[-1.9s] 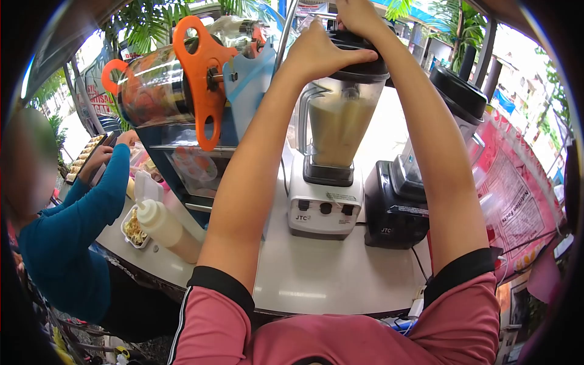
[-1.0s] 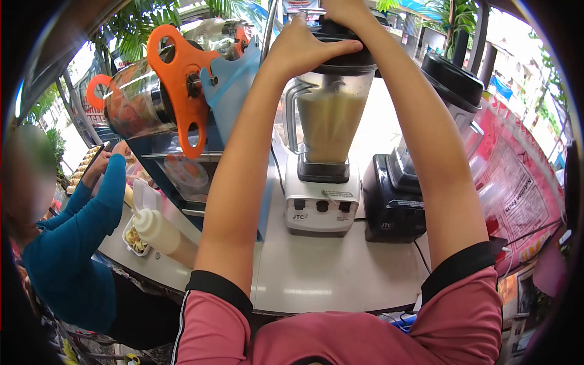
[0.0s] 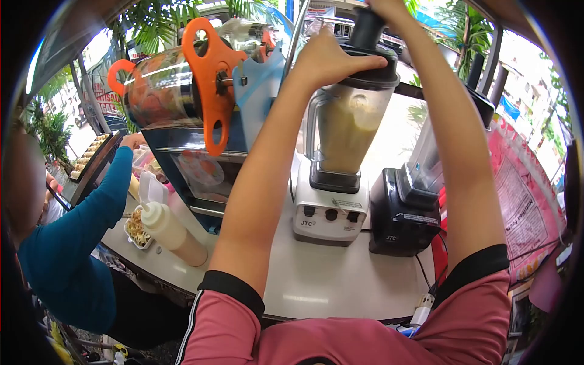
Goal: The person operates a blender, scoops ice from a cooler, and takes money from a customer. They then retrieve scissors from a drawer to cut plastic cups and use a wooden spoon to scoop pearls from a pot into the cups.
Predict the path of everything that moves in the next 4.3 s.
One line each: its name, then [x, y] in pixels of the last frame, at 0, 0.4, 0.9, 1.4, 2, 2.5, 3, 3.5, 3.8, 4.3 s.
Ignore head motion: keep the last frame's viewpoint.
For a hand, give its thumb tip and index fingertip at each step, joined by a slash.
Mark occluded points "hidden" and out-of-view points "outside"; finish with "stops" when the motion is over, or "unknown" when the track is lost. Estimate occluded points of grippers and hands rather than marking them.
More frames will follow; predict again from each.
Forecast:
clear plastic cup: hidden hidden hidden hidden hidden hidden [493, 142] [536, 116] [502, 199] [338, 257]
left hand: [381, 69]/[329, 32] [378, 67]/[329, 31] [380, 68]/[328, 33] [387, 68]/[335, 27] [406, 80]/[351, 12] [477, 198]/[470, 175] [481, 175]/[464, 146] [498, 178]/[480, 151] [497, 244]/[495, 205] [341, 281]/[324, 253]
right hand: outside outside outside outside [486, 106]/[494, 110] [492, 117]/[494, 116] [500, 122]/[500, 118] [539, 139]/[547, 140] [515, 203]/[511, 197] [484, 108]/[494, 111]

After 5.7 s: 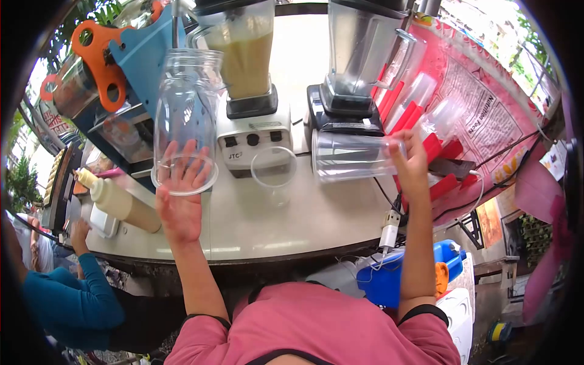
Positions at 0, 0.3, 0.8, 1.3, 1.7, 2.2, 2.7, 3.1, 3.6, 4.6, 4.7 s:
clear plastic cup: [354, 156] [357, 169] [332, 187] stops
stack of clear plastic cups: [188, 123] [202, 143] [255, 142] [470, 51] hidden hidden hidden hidden hidden hidden hidden
pink-handled scissors: hidden hidden hidden hidden hidden hidden hidden hidden hidden [223, 273] [252, 272]
dark wooden drawer: hidden hidden hidden hidden [212, 288] [164, 275] [133, 285] [99, 297] [99, 297] hidden hidden
left hand: [161, 187]/[179, 142] [164, 197]/[189, 159] [223, 180]/[234, 138] [323, 210]/[318, 138] [210, 283]/[215, 287] [162, 267]/[158, 263] [162, 288]/[156, 281] [167, 319]/[170, 311] [169, 327]/[168, 306] [220, 279]/[231, 278] [251, 280]/[257, 280]
right hand: [400, 139]/[396, 138] [379, 195]/[348, 184] [327, 216]/[352, 187] [463, 43]/[496, 49] [423, 32]/[428, 36] [481, 24]/[496, 25] [145, 280]/[146, 279] [145, 282]/[145, 280] [152, 278]/[152, 276] [239, 287]/[249, 278] [260, 282]/[269, 264]

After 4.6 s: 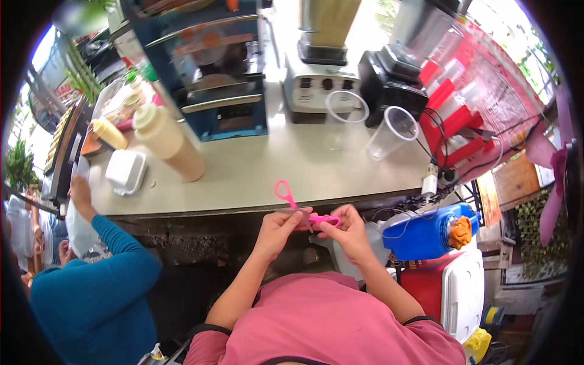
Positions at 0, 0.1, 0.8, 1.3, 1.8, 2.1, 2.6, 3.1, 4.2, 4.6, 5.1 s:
clear plastic cup: [391, 133] [391, 133] [397, 146] [381, 154] [382, 148] [397, 134] [383, 119] stops
clear plastic cup: hidden hidden hidden hidden hidden [368, 176] [332, 213] [323, 226] [204, 244] [204, 277] [208, 249]
pink-handled scissors: [303, 210] [337, 205] [433, 144] [412, 150] [401, 141] [430, 121] [408, 138] [384, 174] [206, 220] hidden hidden
dark wooden drawer: hidden hidden hidden hidden hidden hidden hidden hidden [199, 225] [189, 245] [189, 245]
left hand: [303, 216]/[310, 215] [338, 213]/[340, 214] [413, 164]/[392, 130] [395, 172]/[372, 141] [389, 169]/[375, 144] [384, 189]/[364, 161] [347, 223]/[324, 184] [325, 247]/[319, 197] [207, 258]/[193, 236] [211, 287]/[198, 264] [213, 259]/[200, 234]
right hand: [324, 223]/[331, 213] [348, 214]/[353, 196] [430, 147]/[422, 140] [411, 153]/[403, 152] [401, 146]/[400, 146] [429, 126]/[427, 125] [402, 133]/[401, 124] [386, 169]/[385, 166] [204, 224]/[202, 216] [164, 238]/[159, 230] [214, 211]/[221, 219]

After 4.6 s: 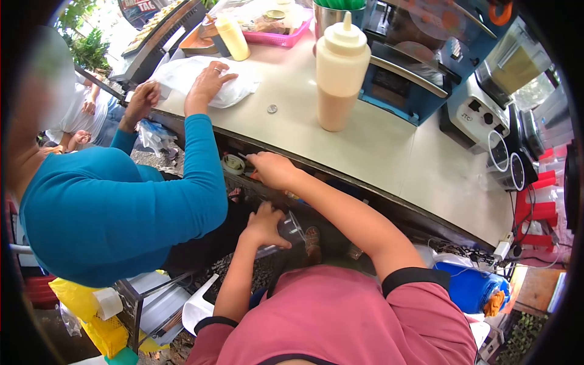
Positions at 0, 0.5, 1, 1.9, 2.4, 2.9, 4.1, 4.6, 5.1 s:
clear plastic cup: [284, 234] [317, 211] [408, 226] hidden hidden hidden hidden hidden hidden
silver coin: [272, 109] [272, 109] [272, 109] [272, 109] hidden hidden [54, 243] [50, 214] [52, 214]
left hand: [287, 247]/[282, 216] [319, 225]/[314, 190] [404, 261]/[400, 184] [299, 155]/[294, 147] [275, 109]/[262, 109] [287, 272]/[278, 266] [52, 240]/[53, 241] [49, 213]/[50, 215] [51, 212]/[52, 213]
right hand: [261, 174]/[258, 162] [359, 180]/[357, 190] [450, 233]/[428, 216] unknown

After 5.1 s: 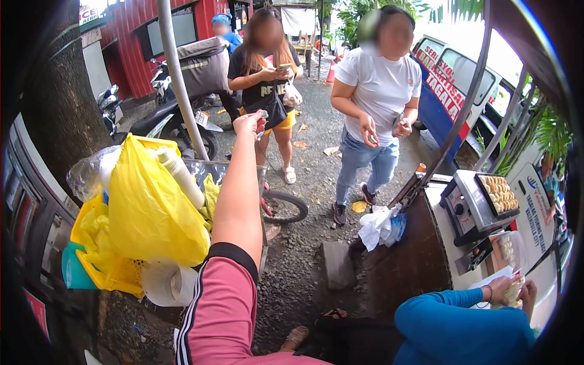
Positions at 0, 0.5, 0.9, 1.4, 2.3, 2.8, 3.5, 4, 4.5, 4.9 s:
left hand: [263, 111]/[261, 113] [256, 113]/[255, 114] [253, 109]/[252, 109] [252, 105]/[250, 105] [303, 157]/[293, 140] unknown
right hand: [422, 330]/[418, 331] [413, 313]/[409, 318] [430, 304]/[427, 309] [432, 296]/[429, 304] outside unknown

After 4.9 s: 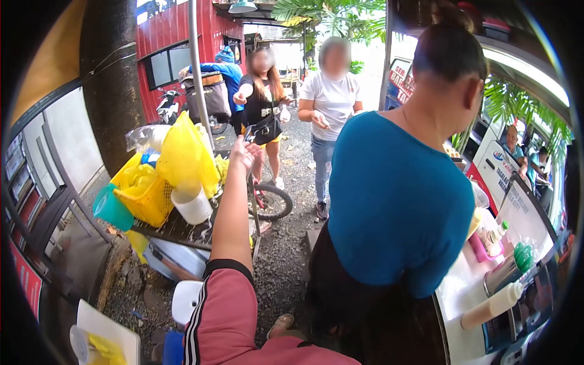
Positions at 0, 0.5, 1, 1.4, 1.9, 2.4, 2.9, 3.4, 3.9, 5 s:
dark wooden drawer: hidden hidden hidden hidden [422, 331] [412, 337] [410, 342] [420, 320] [445, 341] hidden
left hand: [239, 133]/[247, 142] [229, 120]/[242, 127] [270, 147]/[271, 149] [292, 297]/[292, 300] [395, 322]/[400, 321] [401, 297]/[406, 295] [415, 291]/[416, 285] [379, 318]/[380, 318] [415, 347]/[416, 347] outside
right hand: [374, 277]/[379, 266] [358, 212]/[367, 211] [361, 225]/[372, 225] [395, 286]/[406, 281] [408, 331]/[422, 321] [389, 339]/[401, 331] [388, 343]/[400, 331] [405, 336]/[414, 322] [433, 344]/[437, 338] unknown

